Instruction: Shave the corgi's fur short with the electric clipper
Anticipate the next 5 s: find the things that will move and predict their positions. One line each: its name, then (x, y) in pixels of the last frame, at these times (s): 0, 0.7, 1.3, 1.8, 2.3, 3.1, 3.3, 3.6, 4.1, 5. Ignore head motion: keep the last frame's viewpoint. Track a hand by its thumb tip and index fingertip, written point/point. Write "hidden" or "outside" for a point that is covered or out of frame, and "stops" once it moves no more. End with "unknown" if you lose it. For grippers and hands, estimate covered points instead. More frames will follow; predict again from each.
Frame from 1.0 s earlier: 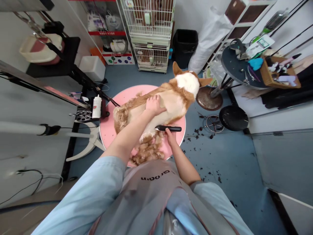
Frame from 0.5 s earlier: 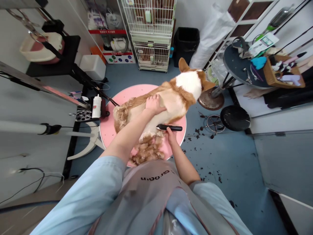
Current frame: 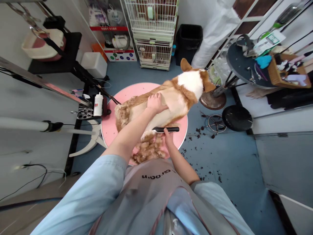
black and white electric clipper: (167, 131) (162, 136) (156, 138) (163, 131) (154, 138) (142, 141) (152, 135) (138, 141) (136, 143) (138, 136)
left hand: (169, 106)/(162, 93) (166, 109)/(160, 93) (156, 117)/(152, 99) (156, 115)/(152, 98) (156, 115)/(152, 98) (156, 115)/(153, 98) (156, 114)/(152, 97) (152, 118)/(152, 100) (148, 117)/(149, 100) (149, 116)/(148, 99)

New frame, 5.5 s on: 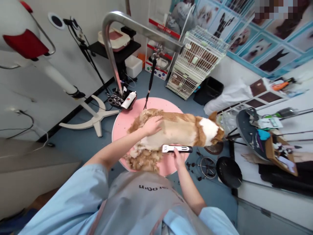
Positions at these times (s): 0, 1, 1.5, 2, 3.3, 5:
black and white electric clipper: (168, 132) (193, 116) (206, 118) (202, 124) hidden (197, 114)
left hand: (162, 129)/(164, 121) (187, 137)/(187, 128) (181, 135)/(179, 127) (178, 134)/(176, 127) (178, 136)/(175, 130) (186, 134)/(184, 126)

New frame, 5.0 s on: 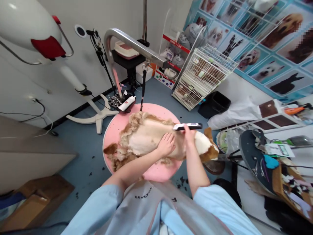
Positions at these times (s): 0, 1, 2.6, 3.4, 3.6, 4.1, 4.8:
black and white electric clipper: (188, 127) (174, 120) hidden hidden (184, 122) (169, 117) (187, 122)
left hand: (175, 145)/(174, 137) (175, 146)/(175, 137) (160, 146)/(157, 135) (169, 147)/(168, 134) (169, 147)/(168, 134) (167, 148)/(166, 134) (164, 144)/(160, 131)
right hand: (184, 124)/(185, 126) (171, 117)/(174, 118) unknown

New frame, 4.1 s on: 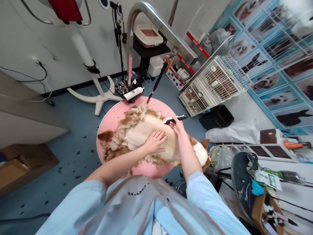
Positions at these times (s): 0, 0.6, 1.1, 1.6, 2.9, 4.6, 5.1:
black and white electric clipper: (175, 119) (191, 130) (167, 117) (155, 117) (138, 125) (145, 116) (139, 117)
left hand: (164, 150)/(167, 137) (162, 145)/(161, 132) (159, 146)/(159, 133) (157, 147)/(155, 134) (152, 143)/(154, 138) (149, 143)/(156, 139) unknown
right hand: (173, 115)/(174, 118) (189, 123)/(190, 127) (165, 112)/(168, 114) (152, 117)/(155, 115) (132, 125)/(136, 121) (139, 115)/(143, 114) (133, 117)/(137, 116)

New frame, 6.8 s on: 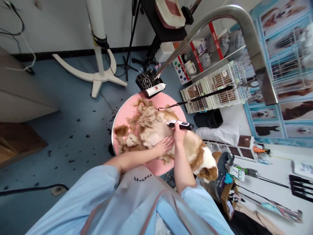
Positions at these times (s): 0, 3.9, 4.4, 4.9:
black and white electric clipper: (179, 125) (154, 128) (153, 125) (161, 137)
right hand: (176, 122)/(177, 121) (148, 129)/(152, 123) (149, 126)/(153, 122) (167, 142)/(163, 139)

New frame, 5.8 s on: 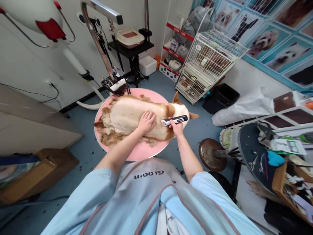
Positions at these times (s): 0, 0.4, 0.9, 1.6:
black and white electric clipper: (175, 120) (173, 122) (176, 129) (176, 135)
left hand: (155, 122)/(156, 115) (155, 123)/(155, 116) (166, 123)/(165, 116) (167, 121)/(165, 115)
right hand: (171, 120)/(171, 118) (169, 123)/(170, 121) (173, 132)/(173, 129) (173, 135)/(174, 132)

